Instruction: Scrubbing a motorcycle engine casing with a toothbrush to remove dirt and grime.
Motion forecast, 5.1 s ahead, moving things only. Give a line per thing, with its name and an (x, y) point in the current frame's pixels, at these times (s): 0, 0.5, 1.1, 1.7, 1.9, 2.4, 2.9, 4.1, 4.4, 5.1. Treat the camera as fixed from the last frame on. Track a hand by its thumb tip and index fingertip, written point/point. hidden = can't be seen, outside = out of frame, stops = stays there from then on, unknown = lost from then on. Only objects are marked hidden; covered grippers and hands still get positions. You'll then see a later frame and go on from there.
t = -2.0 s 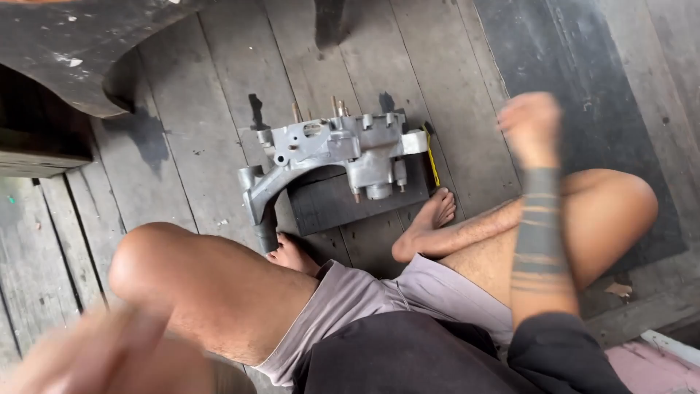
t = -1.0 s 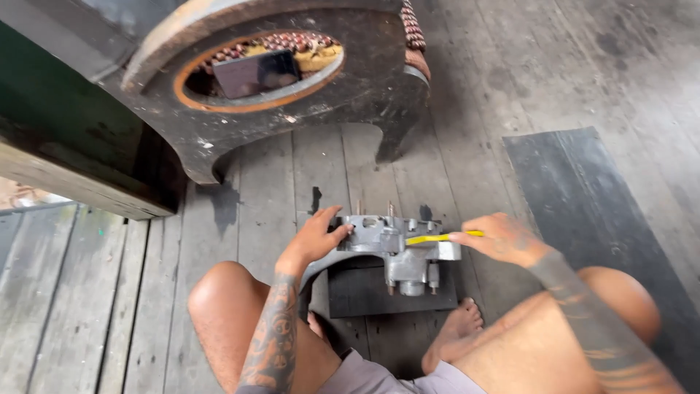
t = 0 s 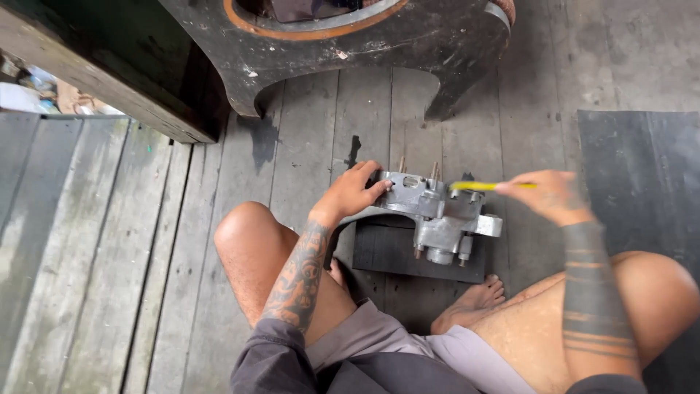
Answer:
yellow toothbrush: (493, 186) (511, 172) (510, 176) (487, 182) (487, 175) (490, 176) (493, 171) (508, 169) (506, 169) (503, 165)
right hand: (501, 190)/(506, 190) (522, 171)/(530, 179) (520, 179)/(529, 176) (493, 186)/(500, 183) (495, 178)/(503, 176) (499, 179)/(502, 177) (500, 176)/(503, 172) (514, 171)/(521, 167) stops

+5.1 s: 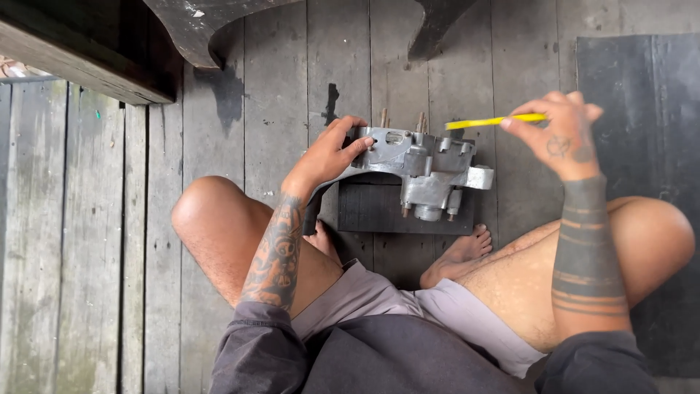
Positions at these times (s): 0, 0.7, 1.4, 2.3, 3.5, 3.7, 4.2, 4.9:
yellow toothbrush: (494, 120) (482, 127) (485, 124) (467, 134) (457, 144) (495, 120) (460, 141) (458, 144)
right hand: (502, 127)/(515, 118) (491, 128)/(497, 127) (493, 128)/(503, 125) (474, 136)/(479, 135) (465, 147)/(469, 144) (504, 126)/(512, 124) (466, 140)/(470, 137) (464, 143)/(472, 142)

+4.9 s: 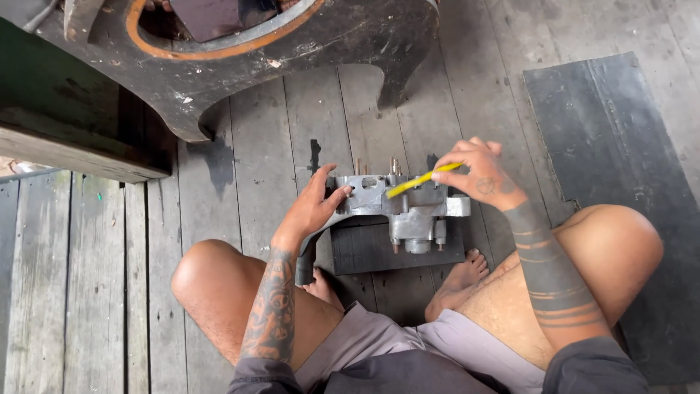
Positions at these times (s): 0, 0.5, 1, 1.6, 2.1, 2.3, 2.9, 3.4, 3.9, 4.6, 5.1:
yellow toothbrush: (425, 178) (444, 153) (445, 175) (446, 177) (473, 162) (473, 161) (457, 175) (496, 150) (460, 193) (479, 181) (460, 197)
right hand: (430, 177)/(437, 174) (453, 155)/(459, 153) (452, 177)/(458, 173) (455, 179)/(460, 174) (480, 167)/(486, 158) (479, 166)/(487, 159) (464, 181)/(467, 173) (505, 156)/(514, 148) (470, 195)/(472, 191) (488, 183)/(492, 178) (474, 195)/(475, 189)

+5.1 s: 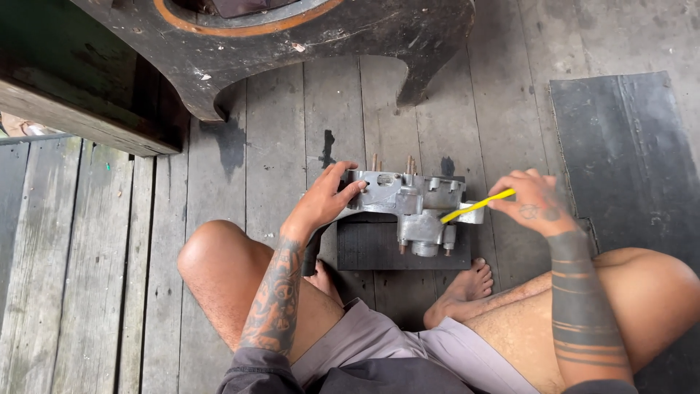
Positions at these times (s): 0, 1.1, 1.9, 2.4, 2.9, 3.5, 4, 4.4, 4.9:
yellow toothbrush: (478, 206) (485, 202) (466, 216) (448, 230) (451, 214) (447, 216) (452, 215) (442, 218) (446, 218)
left hand: (360, 184)/(355, 167) (367, 178)/(357, 163) (371, 175)/(363, 161) stops
right hand: (493, 205)/(494, 199) (497, 203)/(503, 197) (454, 239)/(471, 220) (446, 244)/(459, 222) (452, 218)/(469, 203) (444, 219)/(465, 205) (452, 219)/(472, 206) (437, 222)/(461, 207) (444, 222)/(463, 207)

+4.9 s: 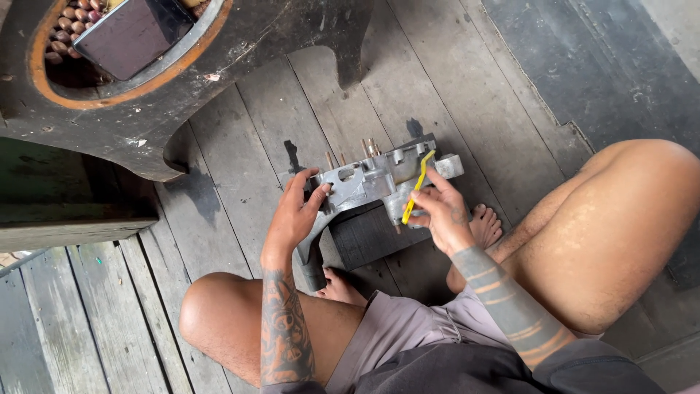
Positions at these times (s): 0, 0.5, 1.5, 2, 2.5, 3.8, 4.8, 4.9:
yellow toothbrush: (418, 186) (426, 180) (414, 194) (406, 196) (408, 204) (401, 175) (386, 195) (397, 211)
right hand: (415, 191)/(430, 169) (423, 188)/(442, 166) (408, 201)/(420, 172) (401, 217)/(412, 175) (407, 225)/(409, 182) (414, 195)/(398, 166) (417, 216)/(386, 194) (418, 222)/(394, 208)

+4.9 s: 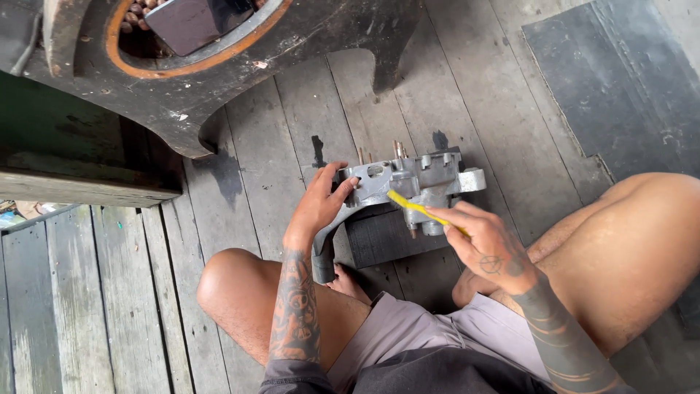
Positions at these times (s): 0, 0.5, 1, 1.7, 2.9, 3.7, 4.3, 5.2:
yellow toothbrush: (429, 213) (433, 156) (450, 154) (417, 182) (403, 189) (425, 191) (437, 179) (402, 193)
left hand: (356, 179)/(345, 165) (341, 181)/(338, 170) (337, 190)/(337, 171) (335, 193)/(337, 170) (364, 211)/(325, 173) (364, 210)/(327, 168) stops
right hand: (449, 227)/(426, 211) (443, 154)/(438, 159) (451, 158)/(444, 157) (416, 187)/(409, 185) (425, 204)/(404, 192) (456, 203)/(433, 192) (463, 200)/(444, 183) (426, 210)/(406, 197)

